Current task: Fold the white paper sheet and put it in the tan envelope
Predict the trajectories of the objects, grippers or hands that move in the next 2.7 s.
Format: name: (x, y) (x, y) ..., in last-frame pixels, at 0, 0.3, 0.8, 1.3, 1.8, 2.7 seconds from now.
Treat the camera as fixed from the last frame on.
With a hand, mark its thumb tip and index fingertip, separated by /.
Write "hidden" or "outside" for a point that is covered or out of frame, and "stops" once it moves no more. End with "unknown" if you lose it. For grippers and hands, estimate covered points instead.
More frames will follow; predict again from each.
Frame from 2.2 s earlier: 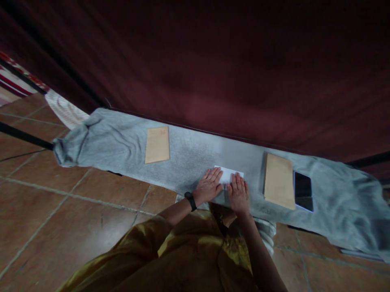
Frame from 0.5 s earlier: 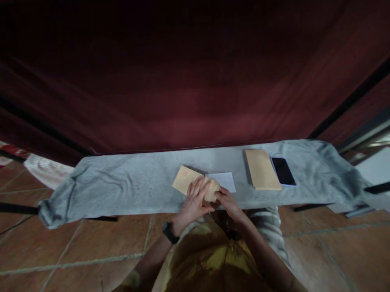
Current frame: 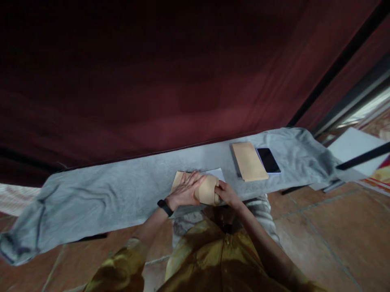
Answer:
tan envelope: (197, 188) (199, 187) (197, 187) (197, 192) (199, 196) (179, 188)
left hand: (199, 204)/(205, 177) (201, 202)/(203, 176) (202, 202)/(203, 177) (199, 208)/(202, 182) (192, 208)/(198, 185) (176, 201)/(169, 180)

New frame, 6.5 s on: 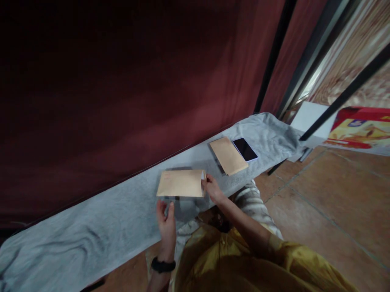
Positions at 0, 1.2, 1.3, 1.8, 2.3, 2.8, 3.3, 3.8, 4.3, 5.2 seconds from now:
tan envelope: (180, 183) (184, 176) stops
left hand: (174, 202)/(166, 198) (183, 190)/(179, 182) (183, 191)/(178, 182) (186, 199)/(188, 191) (184, 200)/(189, 191) (187, 171)/(186, 162) (193, 173)/(193, 164) (202, 188)/(201, 176) (199, 202)/(200, 191) (191, 192)/(194, 186)
right hand: (200, 180)/(200, 181) (205, 187)/(203, 184) (206, 188)/(202, 182) (205, 188)/(201, 183) (204, 189)/(199, 183) (202, 191)/(197, 185) (201, 192)/(197, 185) (202, 190)/(198, 187) (206, 192)/(199, 189) (196, 201)/(190, 192)

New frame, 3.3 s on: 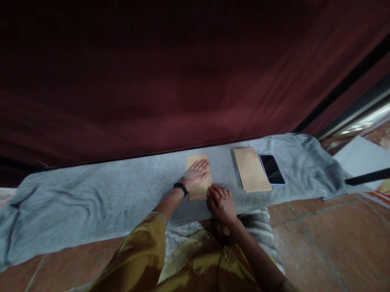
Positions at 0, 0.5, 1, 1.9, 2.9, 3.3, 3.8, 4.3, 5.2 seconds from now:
tan envelope: (199, 177) (199, 177) (199, 177) (199, 177) (199, 177) (200, 176) (201, 172) (207, 177) (201, 177)
left hand: (207, 174)/(210, 164) (213, 194)/(215, 180) (207, 208)/(211, 196) (201, 194)/(206, 189) (205, 182)/(204, 170) (194, 196)/(189, 183) (201, 191)/(196, 179) (206, 192)/(197, 181) (212, 171)/(210, 160)
right hand: (211, 198)/(209, 188) (213, 196)/(209, 191) (216, 199)/(210, 194) (204, 206)/(201, 194) (201, 205)/(200, 192) (202, 203)/(201, 190) (204, 195)/(203, 184) (211, 189)/(206, 197) (210, 205)/(207, 192)

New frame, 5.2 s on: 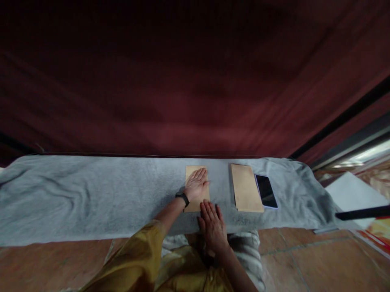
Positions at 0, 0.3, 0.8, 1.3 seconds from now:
left hand: (208, 183)/(208, 172) (210, 188)/(210, 176) (209, 203)/(212, 191) (204, 227)/(208, 207)
right hand: (201, 218)/(200, 204) (201, 218)/(200, 204) (202, 219)/(200, 208) (207, 224)/(204, 211)

